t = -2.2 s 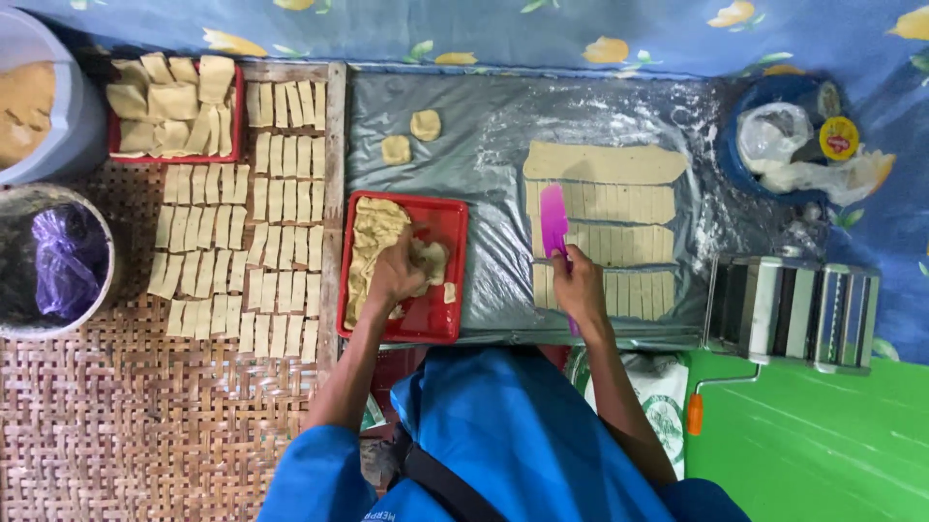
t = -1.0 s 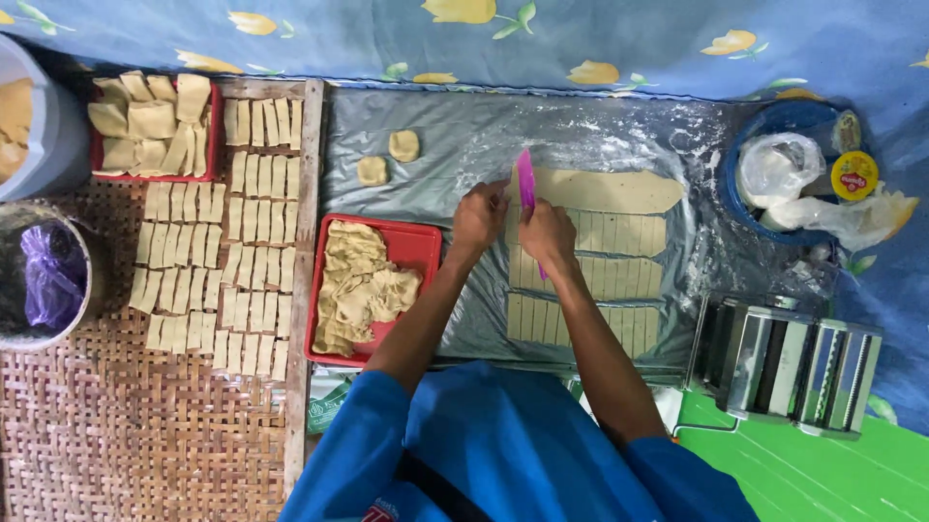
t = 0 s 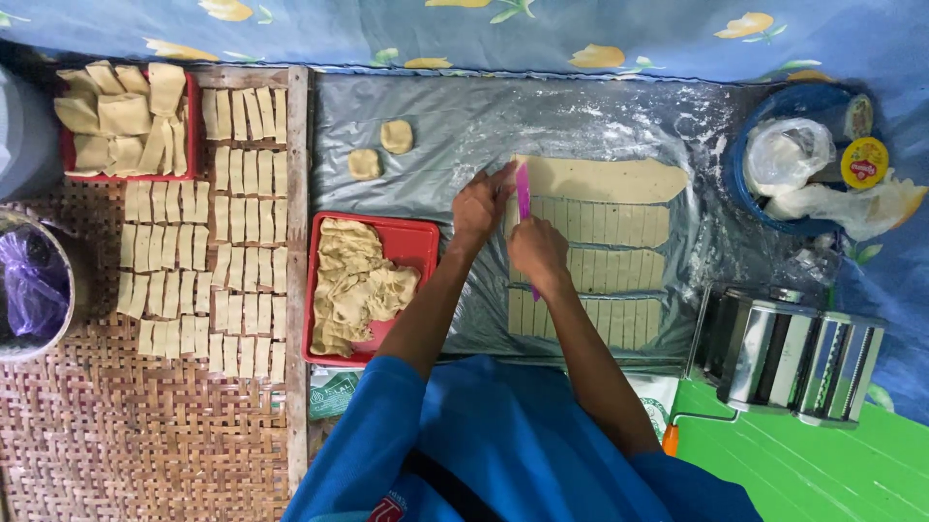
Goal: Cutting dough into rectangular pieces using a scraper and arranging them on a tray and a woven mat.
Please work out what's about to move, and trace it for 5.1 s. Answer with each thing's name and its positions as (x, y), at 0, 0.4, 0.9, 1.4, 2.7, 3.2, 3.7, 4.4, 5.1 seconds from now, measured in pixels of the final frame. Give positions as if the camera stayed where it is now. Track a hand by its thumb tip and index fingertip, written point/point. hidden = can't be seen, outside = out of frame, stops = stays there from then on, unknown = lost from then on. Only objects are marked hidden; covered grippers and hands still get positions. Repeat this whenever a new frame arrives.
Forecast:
pink plastic scraper: (525, 218) (527, 235) (526, 228) (559, 239) (537, 204) (533, 201) (533, 208) (537, 231) (542, 200)
small dough end trimming: (512, 175) (507, 176) (507, 186) (401, 276) hidden hidden hidden hidden hidden
left hand: (511, 189)/(514, 166) (510, 190)/(513, 167) (507, 188)/(506, 184) (404, 280)/(401, 269) (470, 230)/(474, 207) (510, 195)/(520, 166) (514, 192)/(523, 163) (515, 192)/(512, 161) (525, 203)/(529, 163)
right hand: (521, 233)/(525, 241) (524, 251)/(524, 262) (518, 241)/(518, 253) (560, 249)/(554, 265) (534, 208)/(536, 219) (527, 214)/(531, 221) (531, 218)/(533, 233) (535, 240)/(538, 257) (540, 205)/(542, 219)

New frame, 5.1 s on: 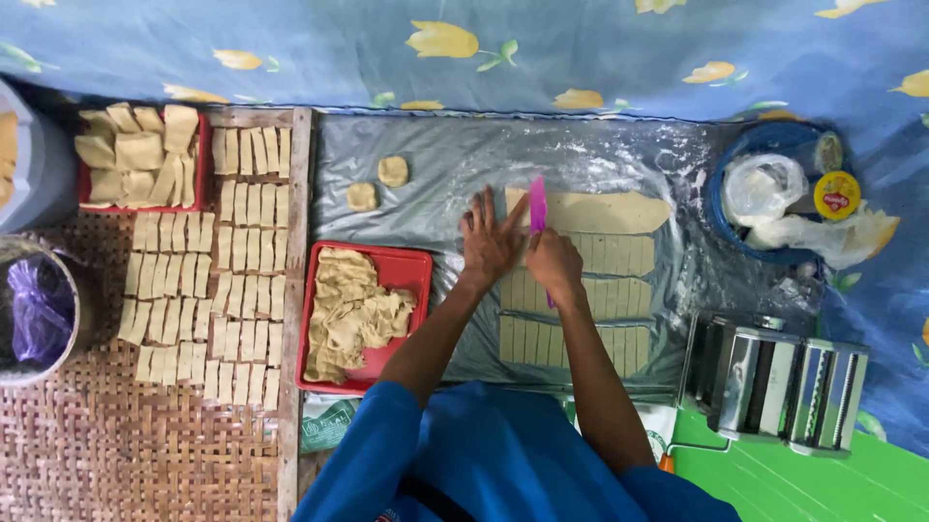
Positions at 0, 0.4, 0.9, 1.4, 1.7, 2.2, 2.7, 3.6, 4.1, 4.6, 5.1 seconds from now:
pink plastic scraper: (540, 231) (538, 231) (534, 232) (537, 259) (539, 255) (543, 228) (548, 232) (549, 262) (547, 234) (562, 234) (560, 235)
left hand: (523, 233)/(527, 195) (525, 232)/(527, 197) (522, 233)/(527, 197) (525, 231)/(526, 195) (524, 230)/(526, 196) (533, 239)/(532, 197) (532, 241)/(534, 201) (532, 240)/(533, 201) (532, 241)/(533, 201) (553, 242)/(553, 200) (552, 241)/(549, 198)
right hand: (538, 235)/(540, 248) (535, 236)/(540, 247) (521, 238)/(533, 250) (530, 274)/(539, 284) (531, 269)/(539, 275) (531, 241)/(539, 248) (543, 235)/(548, 250) (541, 269)/(548, 283) (535, 240)/(543, 252) (557, 240)/(564, 253) (557, 243)/(563, 256)

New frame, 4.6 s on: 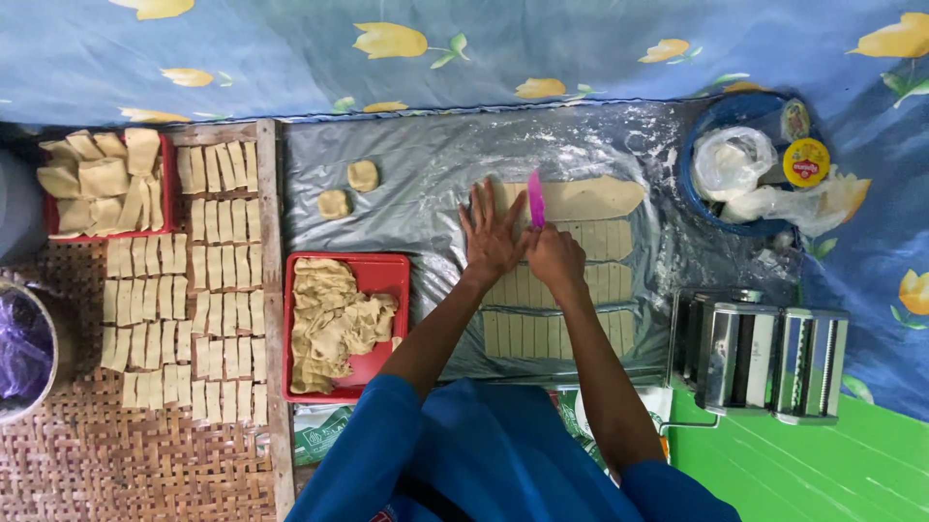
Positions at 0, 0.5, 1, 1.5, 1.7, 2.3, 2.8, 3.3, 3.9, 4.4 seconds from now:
pink plastic scraper: (539, 225) (537, 226) (537, 236) (539, 255) (539, 240) (551, 226) (554, 225) (546, 229) (553, 257) (552, 242)
left hand: (530, 234)/(525, 192) (529, 233)/(522, 191) (526, 233)/(520, 196) (505, 258)/(500, 220) (502, 277)/(499, 240) (532, 251)/(527, 216) (538, 230)/(535, 199) stops
right hand: (533, 231)/(543, 243) (534, 235)/(541, 247) (525, 251)/(537, 259) (531, 269)/(539, 275) (530, 254)/(533, 267) (552, 229)/(553, 242) (552, 234)/(554, 244) (540, 236)/(542, 253) (550, 264)/(557, 276) (550, 250)/(551, 261)

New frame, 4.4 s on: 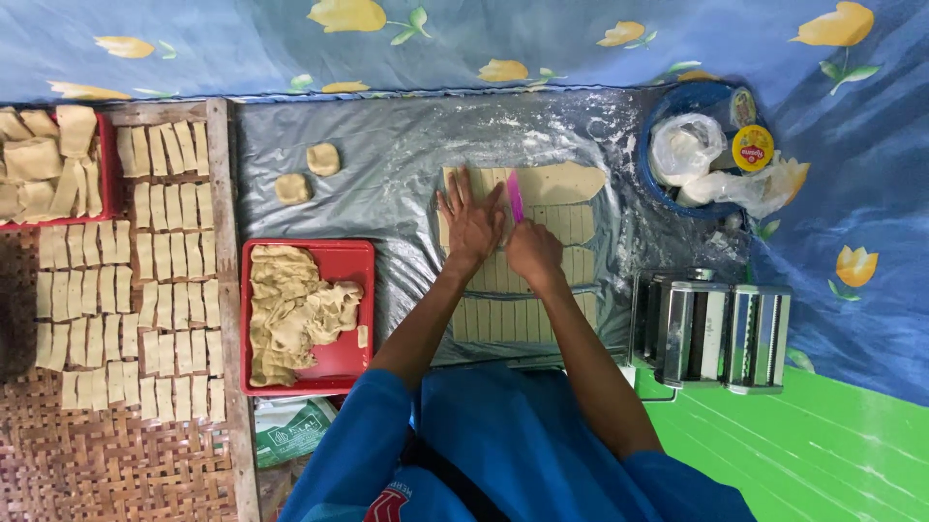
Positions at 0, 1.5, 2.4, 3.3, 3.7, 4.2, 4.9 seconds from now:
pink plastic scraper: (520, 223) (528, 216) (530, 216) (529, 216) (538, 206) (536, 211) (542, 238)
left hand: (501, 213)/(501, 185) (513, 213)/(512, 183) (516, 213)/(513, 186) (514, 219)/(514, 190) (516, 218)/(518, 189) (522, 217)/(522, 188) (525, 220)/(523, 193)
right hand: (518, 230)/(519, 242) (527, 218)/(532, 233) (527, 225)/(532, 242) (524, 227)/(532, 240) (535, 212)/(540, 224) (539, 215)/(542, 228) (541, 247)/(548, 255)

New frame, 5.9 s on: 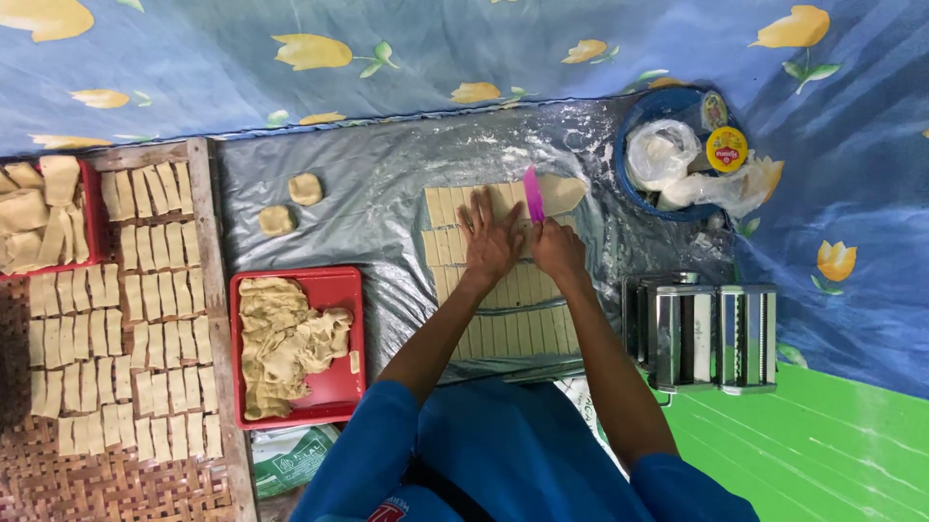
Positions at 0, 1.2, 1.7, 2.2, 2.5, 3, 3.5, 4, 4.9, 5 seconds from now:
pink plastic scraper: (539, 220) (549, 249) (546, 220) (543, 222) (545, 220) (558, 247) (549, 218) (560, 219) (567, 240) (569, 243)
left hand: (521, 236)/(520, 204) (524, 236)/(522, 208) (524, 240)/(524, 207) (527, 240)/(527, 208) (527, 241)/(526, 208) (530, 240)/(526, 209) (535, 243)/(535, 211) (545, 242)/(544, 209) stops
right hand: (537, 224)/(543, 237) (549, 249)/(550, 266) (546, 227)/(550, 239) (539, 227)/(545, 241) (539, 227)/(547, 237) (554, 256)/(560, 268) (545, 221)/(550, 235) (562, 224)/(565, 234) (567, 243)/(572, 259) (567, 248)/(574, 263)

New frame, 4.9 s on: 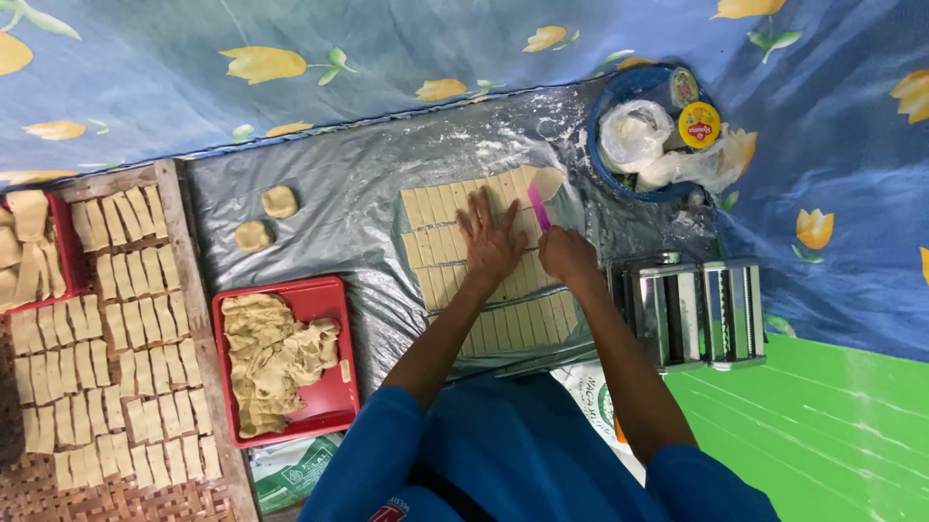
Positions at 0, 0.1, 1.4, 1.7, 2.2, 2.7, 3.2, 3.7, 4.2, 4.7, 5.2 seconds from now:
pink plastic scraper: (546, 231) (547, 233) (547, 204) (548, 203) (556, 222) (556, 229) (564, 206) (563, 203) (561, 199) (554, 193) (585, 226)
left hand: (524, 234)/(517, 201) (525, 235)/(517, 201) (523, 240)/(511, 204) (523, 238)/(511, 205) (526, 241)/(505, 205) (525, 240)/(502, 205) (518, 242)/(498, 207) (519, 240)/(498, 208) (529, 241)/(509, 206) (532, 252)/(510, 216) (528, 220)/(537, 193)
right hand: (545, 234)/(553, 249) (546, 238)/(555, 253) (546, 210)/(551, 224) (547, 208)/(553, 222) (552, 227)/(558, 241) (553, 236)/(562, 249) (560, 210)/(565, 221) (559, 209)/(566, 221) (560, 205)/(566, 218) (550, 198)/(557, 211) (585, 238)/(583, 254)

